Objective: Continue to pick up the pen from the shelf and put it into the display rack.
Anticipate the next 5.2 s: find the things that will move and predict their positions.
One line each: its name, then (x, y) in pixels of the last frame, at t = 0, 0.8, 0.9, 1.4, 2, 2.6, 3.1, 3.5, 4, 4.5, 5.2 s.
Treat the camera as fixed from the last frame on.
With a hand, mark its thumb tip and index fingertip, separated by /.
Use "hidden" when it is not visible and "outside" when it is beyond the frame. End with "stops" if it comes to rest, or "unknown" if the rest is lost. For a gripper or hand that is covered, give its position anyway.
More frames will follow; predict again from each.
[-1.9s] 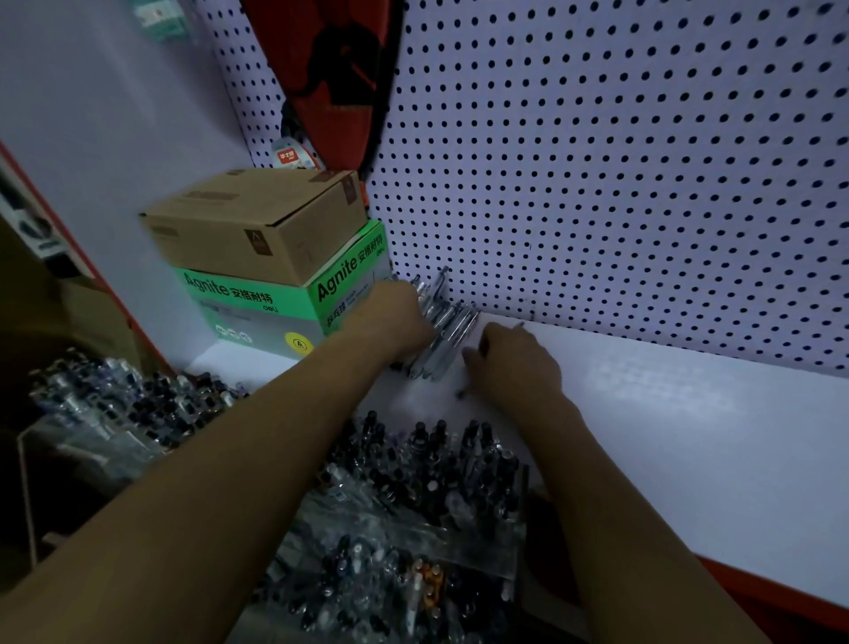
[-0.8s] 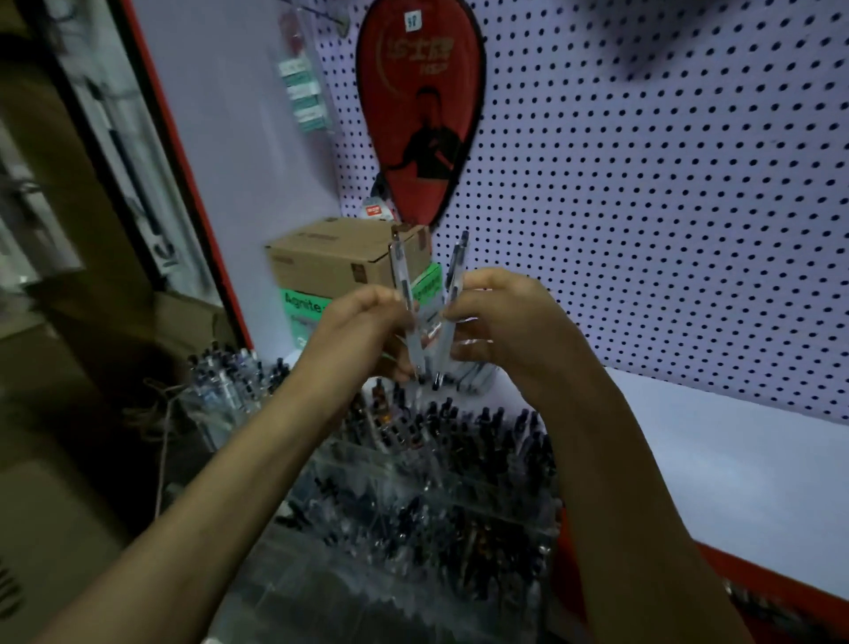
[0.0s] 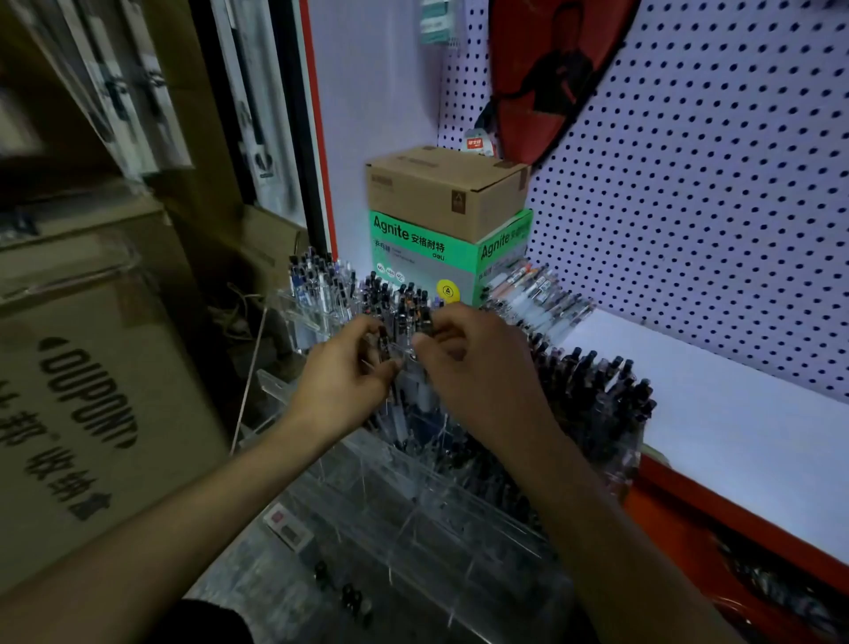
clear pen with black tip: (390, 378) (368, 415) (369, 415) hidden hidden hidden hidden hidden hidden hidden hidden
clear pen with black tip: (423, 365) (397, 415) (396, 416) hidden hidden hidden hidden hidden hidden hidden hidden
clear pen with red-white label: hidden hidden hidden hidden hidden hidden (570, 268) (566, 267) (574, 263) (542, 246) (380, 379)
clear pen with red-white label: hidden hidden hidden hidden hidden hidden hidden hidden (628, 295) (605, 239) (436, 355)
left hand: (399, 356)/(390, 339) (388, 435)/(390, 396) (380, 437)/(382, 394) (352, 369)/(376, 351) (548, 272)/(558, 269) (572, 332)/(557, 318) (564, 293)/(544, 296) (551, 297)/(545, 297) (574, 259)/(564, 276) (540, 241)/(543, 244) (380, 337)/(372, 344)
right hand: (417, 329)/(425, 329) (417, 406)/(414, 420) (409, 411)/(411, 427) (439, 351)/(427, 341) (606, 281)/(602, 279) (610, 328)/(603, 319) (603, 334)/(578, 314) (607, 337)/(627, 340) (633, 286)/(626, 288) (605, 223)/(621, 203) (438, 321)/(450, 318)

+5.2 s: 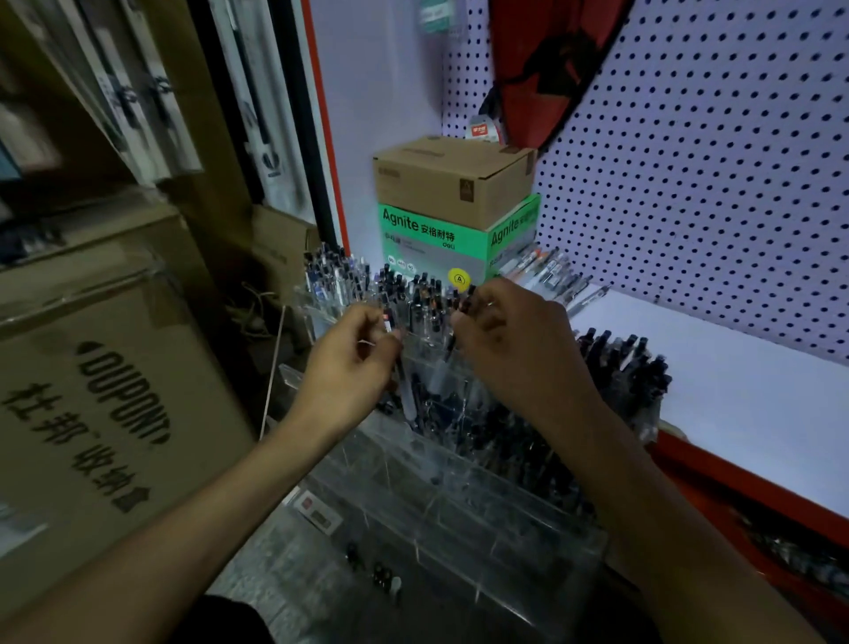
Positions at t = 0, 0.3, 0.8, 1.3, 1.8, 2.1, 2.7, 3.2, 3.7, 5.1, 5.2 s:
clear pen with red-white label: (399, 368) (395, 374) (395, 396) (402, 406) hidden hidden hidden hidden hidden hidden hidden
clear pen with red-white label: (452, 343) (448, 373) (429, 398) (438, 410) hidden hidden hidden hidden hidden hidden hidden
left hand: (397, 328)/(390, 335) (388, 351)/(384, 327) (393, 399)/(380, 396) (411, 422)/(411, 423) (409, 420)/(400, 371) (410, 423)/(422, 394) (382, 416)/(421, 386) (423, 332)/(447, 321) (545, 253)/(556, 254) (547, 264)/(537, 263) (550, 265)/(542, 263)
right hand: (453, 310)/(464, 306) (442, 347)/(444, 333) (424, 374)/(433, 360) (440, 396)/(448, 400) (436, 419)/(453, 403) (459, 424)/(460, 405) (464, 410)/(458, 389) (505, 343)/(495, 329) (623, 255)/(621, 254) (612, 327)/(632, 320) (610, 319)/(638, 319)

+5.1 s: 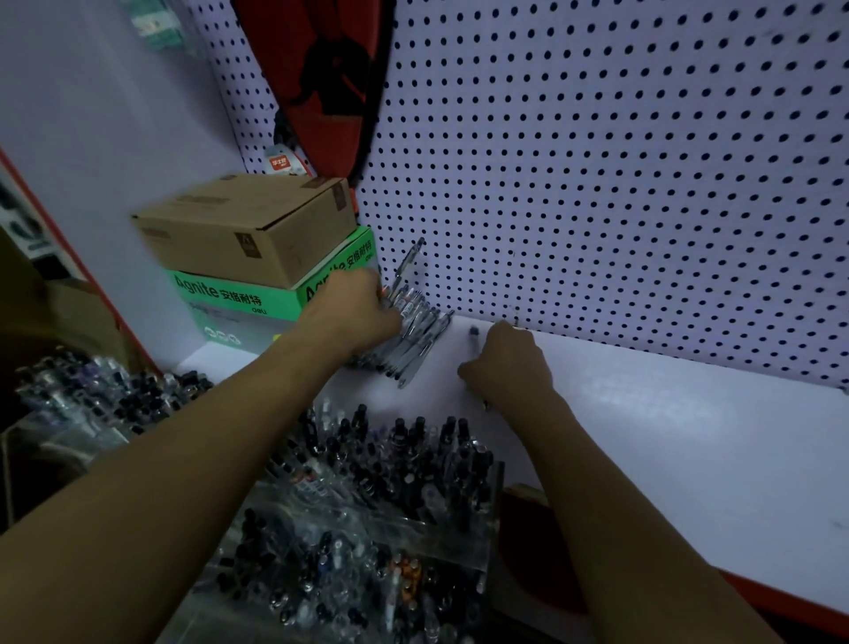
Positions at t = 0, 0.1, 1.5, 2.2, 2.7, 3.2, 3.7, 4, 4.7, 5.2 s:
clear pen with dark clip: (403, 270) (399, 274) (86, 512) (134, 556) hidden hidden hidden hidden hidden hidden
clear pen with dark tip: (478, 365) (474, 362) (157, 494) hidden hidden hidden hidden hidden hidden hidden
left hand: (384, 308)/(371, 309) (386, 309)/(377, 309) (108, 516)/(80, 544) (115, 552)/(122, 541) (92, 485)/(104, 464) (325, 309)/(339, 313) (380, 328)/(369, 325) (382, 329)/(372, 325) (391, 335)/(384, 336) (391, 320)/(380, 323)
right hand: (473, 365)/(488, 357) (467, 358)/(491, 357) (131, 493)/(157, 492) (192, 523)/(198, 541) (158, 479)/(151, 477) (436, 312)/(431, 317) (445, 341)/(422, 328) (431, 358)/(406, 330) (425, 357)/(413, 334) (433, 336)/(441, 340)

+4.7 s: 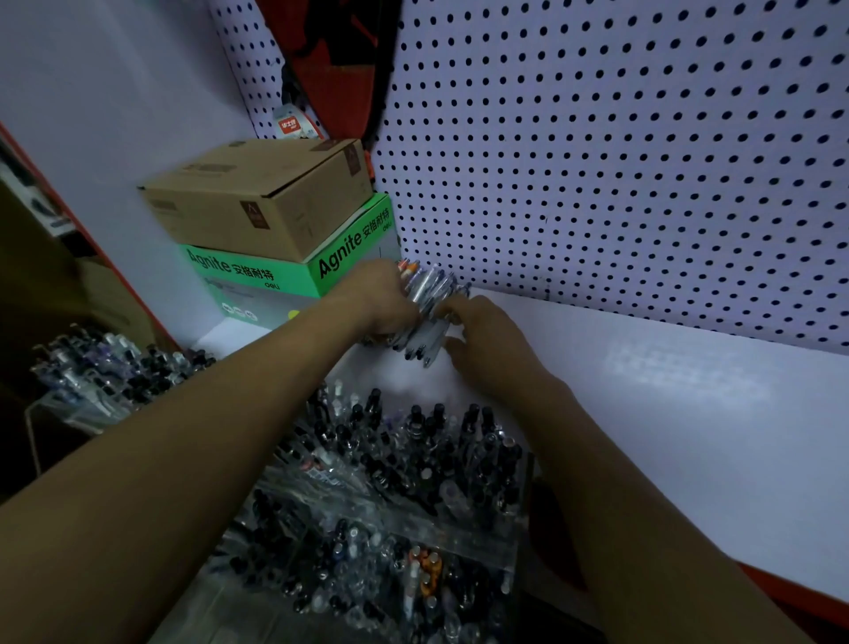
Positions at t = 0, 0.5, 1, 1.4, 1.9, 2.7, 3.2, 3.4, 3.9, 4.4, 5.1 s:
white pen: hidden (409, 265) (388, 249) (243, 267) (102, 492) (204, 542) (195, 526) (211, 519) hidden hidden hidden
clear pen with black clip: hidden (466, 324) (460, 270) (331, 249) (195, 428) (201, 491) (204, 520) (194, 526) (226, 538) hidden hidden
left hand: (410, 312)/(403, 313) (410, 296)/(398, 300) (384, 277)/(393, 265) (230, 219)/(265, 257) (121, 471)/(62, 457) (201, 562)/(194, 570) (190, 547)/(188, 498) (192, 550)/(198, 475) (176, 564)/(218, 512) (216, 541)/(229, 496) (157, 563)/(217, 492)
right hand: (446, 336)/(433, 311) (455, 313)/(463, 318) (462, 269)/(465, 275) (314, 218)/(327, 258) (192, 436)/(157, 291) (175, 515)/(188, 444) (178, 514)/(212, 495) (173, 515)/(205, 500) (228, 536)/(249, 536) (255, 559)/(288, 539) (247, 551)/(263, 516)

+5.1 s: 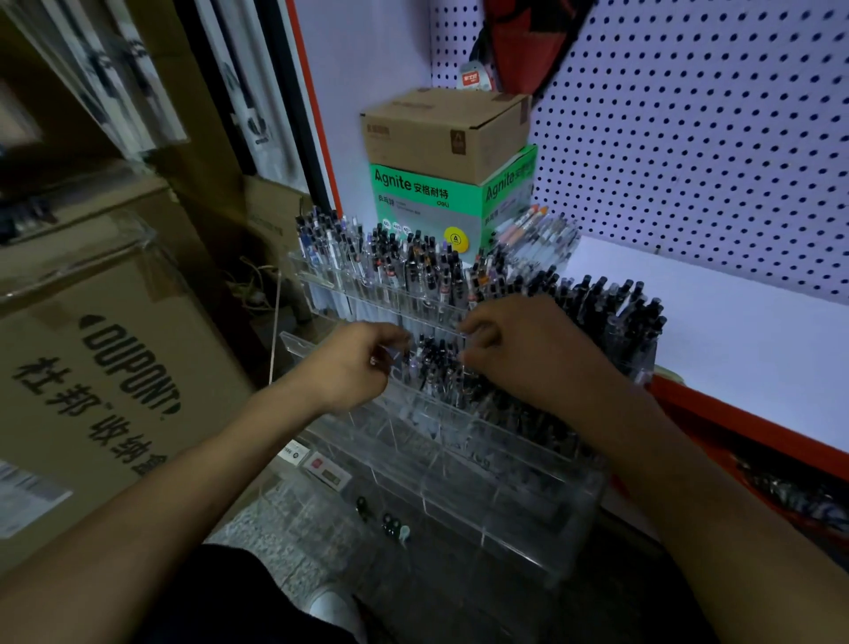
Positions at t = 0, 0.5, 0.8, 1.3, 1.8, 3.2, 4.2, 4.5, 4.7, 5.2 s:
clear pen with frosted grip: hidden hidden hidden hidden (555, 195) (475, 198) (394, 353) (395, 354) (395, 352) hidden
clear pen with frosted grip: hidden hidden hidden hidden hidden (534, 173) (403, 309) (411, 332) (405, 347) (396, 350)
left hand: (375, 361)/(408, 331) (471, 234)/(495, 225) (533, 198)/(538, 200) (563, 248)/(552, 233) (552, 222)/(537, 232) (480, 198)/(488, 214) (385, 367)/(385, 368) (382, 364)/(381, 367) stops
right hand: (461, 346)/(462, 335) (552, 211)/(541, 209) (614, 197)/(613, 195) (623, 246)/(620, 244) (592, 275)/(567, 243) (534, 137)/(535, 177) (398, 281)/(405, 292) (406, 314)/(418, 324) (418, 332)/(422, 346) (410, 335)/(418, 345)

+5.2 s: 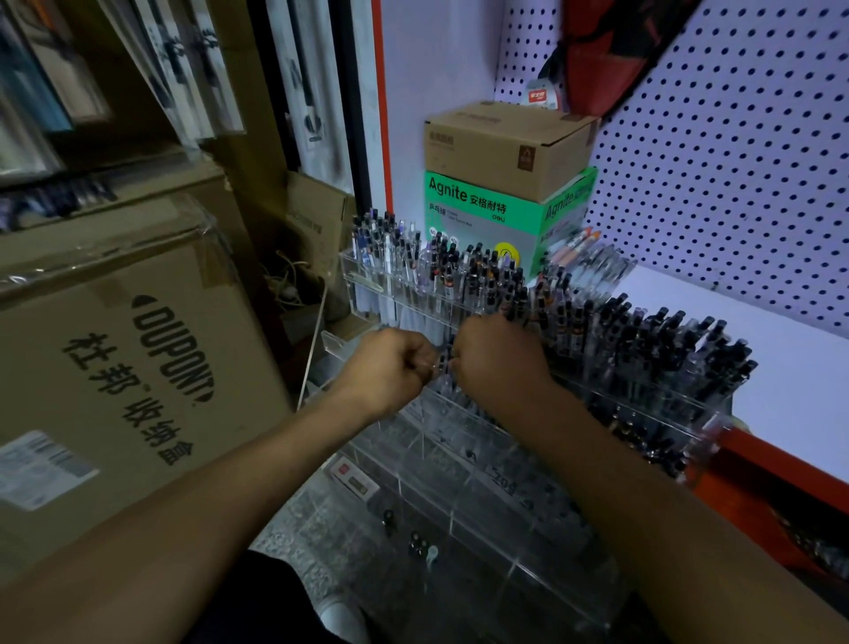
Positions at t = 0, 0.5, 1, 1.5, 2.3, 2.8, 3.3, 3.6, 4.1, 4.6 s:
silver pen with frosted grip: hidden hidden hidden hidden (704, 260) (681, 238) (510, 307) (415, 303) (422, 333) (429, 339)
silver pen with frosted grip: hidden hidden hidden hidden (726, 267) (740, 249) (581, 288) (525, 291) (459, 320) (459, 328)
left hand: (423, 369)/(426, 373) (417, 356)/(432, 356) (574, 246)/(587, 246) (619, 263)/(616, 264) (683, 282)/(649, 273) (694, 238)/(704, 216) (513, 299)/(521, 295) (413, 294)/(411, 296) (429, 334)/(427, 330) (426, 361)/(423, 358)
right hand: (460, 348)/(472, 360) (508, 326)/(489, 320) (658, 220)/(658, 220) (715, 278)/(713, 280) (746, 257)/(733, 264) (762, 187)/(732, 227) (588, 209)/(593, 212) (532, 230)/(541, 232) (465, 271)/(475, 281) (456, 299)/(470, 302)

